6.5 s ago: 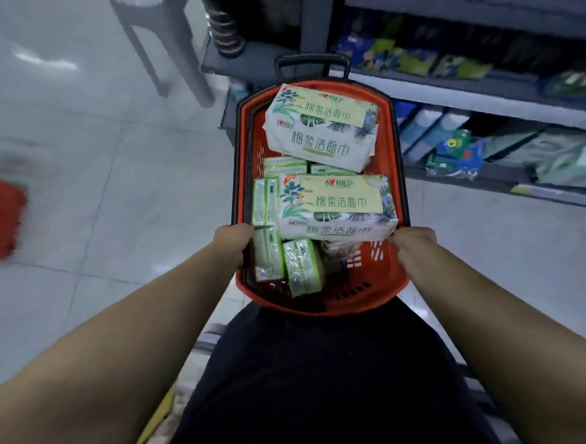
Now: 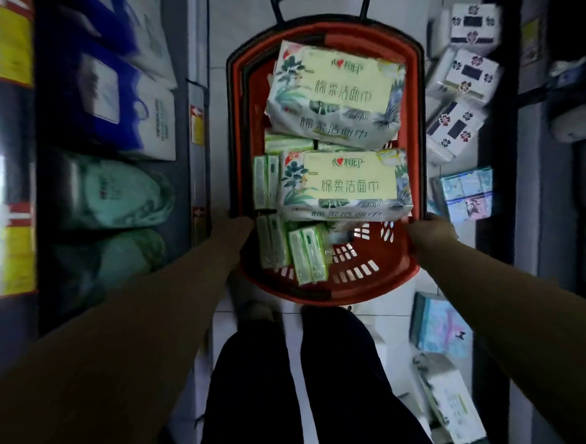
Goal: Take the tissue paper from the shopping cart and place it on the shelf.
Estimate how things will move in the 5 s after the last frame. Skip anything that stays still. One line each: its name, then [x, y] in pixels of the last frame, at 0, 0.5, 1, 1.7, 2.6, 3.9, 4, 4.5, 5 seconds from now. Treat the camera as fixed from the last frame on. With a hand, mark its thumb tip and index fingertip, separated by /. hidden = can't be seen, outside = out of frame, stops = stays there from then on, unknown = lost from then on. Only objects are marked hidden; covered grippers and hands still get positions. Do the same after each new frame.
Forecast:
red shopping basket: [325, 163] [332, 185] stops
white leaf-print facial towel pack: [345, 185] [346, 183] [325, 214] hidden hidden hidden hidden hidden hidden
right hand: [403, 222]/[407, 220] [378, 171]/[393, 173] [411, 214]/[447, 182] unknown

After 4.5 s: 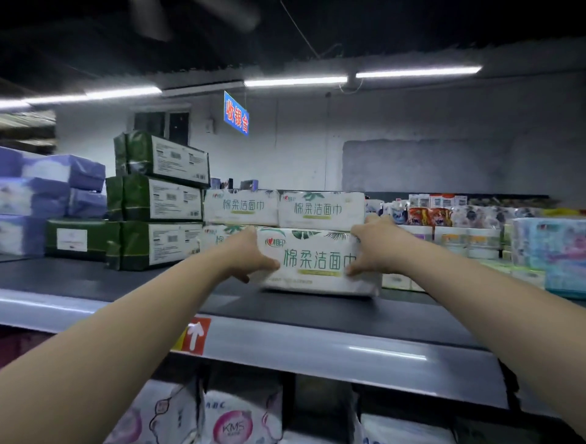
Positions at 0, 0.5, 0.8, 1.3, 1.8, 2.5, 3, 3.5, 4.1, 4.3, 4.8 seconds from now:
white leaf-print facial towel pack: [317, 261] [314, 256] [312, 249] [310, 254] stops
left hand: [278, 265]/[264, 249] [276, 262]/[265, 257] [290, 257]/[266, 242] [422, 289]/[408, 236] outside unknown
right hand: [337, 270]/[354, 235] [333, 264]/[347, 239] [331, 258]/[344, 221] [414, 297]/[418, 239] outside unknown

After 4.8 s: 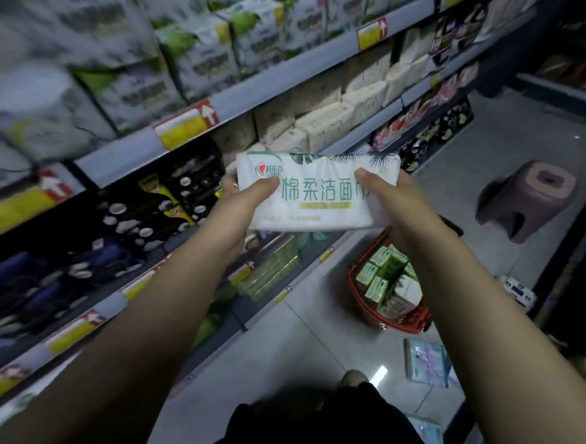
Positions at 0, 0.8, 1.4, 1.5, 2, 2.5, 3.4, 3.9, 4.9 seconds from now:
left hand: [281, 179]/[259, 174] outside unknown
right hand: [354, 174]/[354, 171] outside unknown

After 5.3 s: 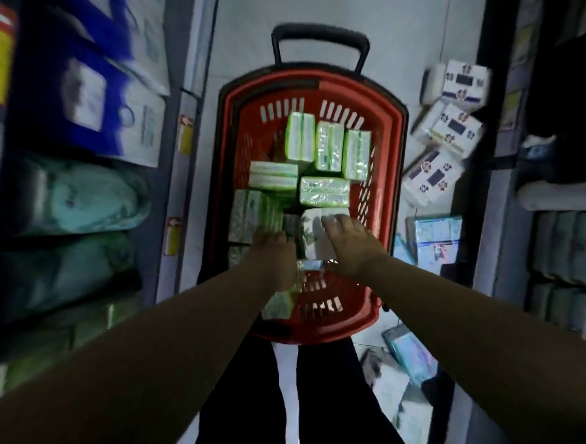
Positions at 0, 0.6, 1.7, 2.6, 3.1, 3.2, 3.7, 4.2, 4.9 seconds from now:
white leaf-print facial towel pack: [322, 233] [314, 239] [317, 262] hidden hidden hidden hidden hidden hidden
left hand: [299, 267]/[291, 239] [303, 266]/[298, 237] [267, 228]/[276, 238] unknown
right hand: [319, 265]/[323, 212] [326, 259]/[316, 211] [367, 259]/[363, 260] unknown

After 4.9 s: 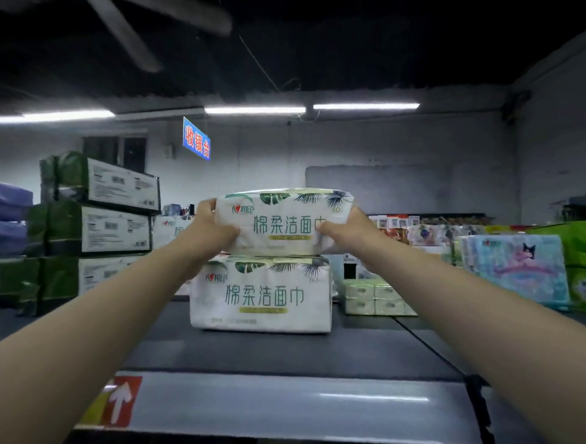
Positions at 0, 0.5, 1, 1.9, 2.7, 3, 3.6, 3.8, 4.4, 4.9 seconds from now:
white leaf-print facial towel pack: [284, 222] [276, 227] [266, 223] [229, 238] hidden hidden hidden hidden hidden hidden
left hand: [234, 233]/[222, 206] [234, 234]/[229, 227] [231, 232]/[217, 233] outside unknown
right hand: [314, 226]/[320, 220] [297, 239]/[313, 226] [311, 225]/[338, 212] outside unknown

